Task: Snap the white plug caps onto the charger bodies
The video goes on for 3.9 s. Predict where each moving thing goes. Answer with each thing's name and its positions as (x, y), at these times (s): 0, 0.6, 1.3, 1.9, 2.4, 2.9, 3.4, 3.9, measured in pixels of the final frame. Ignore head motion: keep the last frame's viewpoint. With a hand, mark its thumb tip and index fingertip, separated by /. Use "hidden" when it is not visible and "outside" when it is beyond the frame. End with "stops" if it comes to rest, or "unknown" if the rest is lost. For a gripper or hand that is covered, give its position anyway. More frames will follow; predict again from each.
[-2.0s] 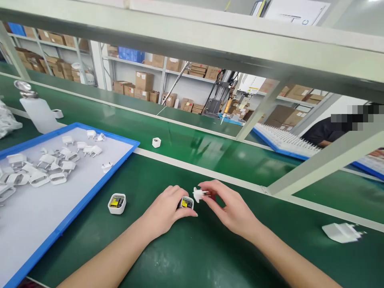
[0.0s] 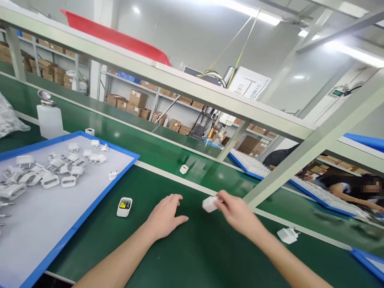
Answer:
white plug cap: (214, 202) hidden hidden hidden hidden hidden (271, 221) (271, 221)
white charger body: (209, 205) (266, 224) stops
white charger body: (184, 169) (184, 169) hidden hidden (167, 194) (172, 203) (174, 210) (170, 206)
white plug cap: (113, 174) (113, 174) (113, 174) (113, 174) (113, 170) (113, 166) (183, 199) (180, 190)
left hand: (186, 220)/(183, 203) (184, 220)/(182, 217) (185, 206)/(181, 206) unknown
right hand: (216, 201)/(218, 204) (249, 198)/(255, 200) unknown

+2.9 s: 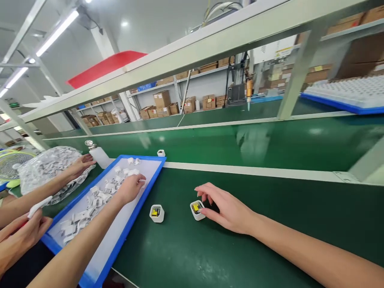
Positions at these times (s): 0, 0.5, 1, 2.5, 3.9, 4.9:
white charger body: (197, 210) (204, 217) (203, 211) (203, 215) (205, 217) outside
white plug cap: (142, 180) (217, 199) (213, 187) (203, 208) (204, 210) hidden
left hand: (145, 179)/(146, 181) (215, 199)/(211, 186) (214, 216)/(207, 198) (209, 218)/(209, 205) (206, 220)/(207, 204) (214, 225)/(220, 221)
right hand: (201, 208)/(195, 193) (211, 200)/(201, 195) (210, 186)/(200, 183) (202, 209)/(204, 211) (203, 209)/(207, 218) (275, 152)/(286, 146)

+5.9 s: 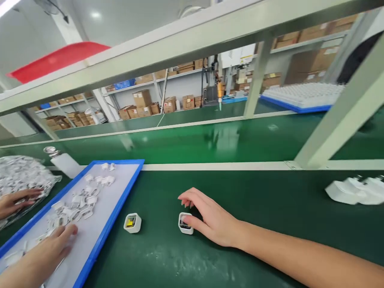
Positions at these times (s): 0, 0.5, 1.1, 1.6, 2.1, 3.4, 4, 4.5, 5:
white charger body: (186, 223) (202, 230) (190, 215) (180, 203) (182, 203) (189, 206) (192, 205) hidden hidden
white plug cap: hidden (140, 222) (196, 188) (190, 204) (192, 200) (195, 202) (195, 198) hidden hidden
right hand: (182, 217)/(178, 204) (181, 233)/(177, 206) (191, 184)/(187, 183) (186, 203)/(184, 204) (185, 197)/(187, 201) (188, 198)/(192, 205) (188, 201)/(192, 207) unknown

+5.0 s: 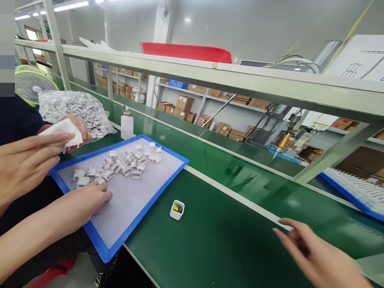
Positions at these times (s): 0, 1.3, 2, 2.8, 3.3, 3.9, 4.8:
white charger body: (177, 210) (230, 217) (225, 217) (225, 218) (225, 217) (226, 219) (226, 220)
white plug cap: hidden (242, 208) (230, 210) (230, 212) (230, 213) stops
left hand: (96, 204)/(102, 208) (230, 223)/(231, 213) (234, 229)/(223, 219) (232, 229)/(224, 219) (234, 228)/(223, 222) stops
right hand: (280, 237)/(281, 227) (244, 203)/(234, 198) (223, 209)/(224, 212) (223, 211)/(225, 216) (224, 213)/(227, 217) (225, 214)/(227, 220) (224, 216)/(227, 221)

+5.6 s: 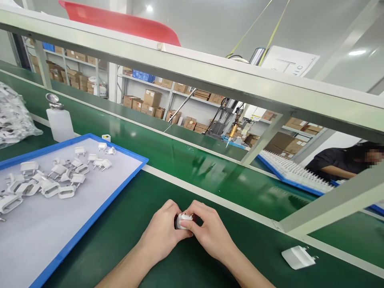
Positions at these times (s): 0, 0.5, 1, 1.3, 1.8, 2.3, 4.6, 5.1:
white charger body: (182, 223) (184, 222) (182, 226) (183, 227) (182, 226) (237, 259) hidden hidden
white plug cap: (186, 217) (188, 211) (186, 220) (186, 222) (186, 223) (252, 260) hidden hidden
left hand: (190, 230)/(178, 226) (190, 232)/(181, 224) (189, 234)/(179, 226) (189, 234)/(180, 226) (191, 232)/(181, 229) (193, 251)/(188, 235) (182, 199)/(189, 204) unknown
right hand: (183, 219)/(187, 225) (185, 216)/(184, 211) (189, 217)/(188, 225) (190, 217)/(191, 226) (190, 220)/(191, 232) (249, 256)/(246, 258) unknown

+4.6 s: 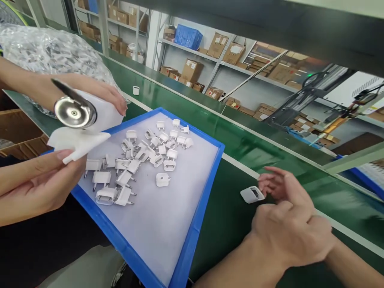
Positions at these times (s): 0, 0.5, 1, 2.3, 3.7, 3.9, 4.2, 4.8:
white charger body: (252, 194) hidden hidden (279, 226) hidden hidden hidden hidden
white plug cap: (163, 180) (163, 180) (240, 170) (275, 221) hidden hidden hidden hidden
white charger body: (136, 90) (136, 90) (136, 90) (136, 90) (136, 90) (136, 90) (136, 90) (215, 127)

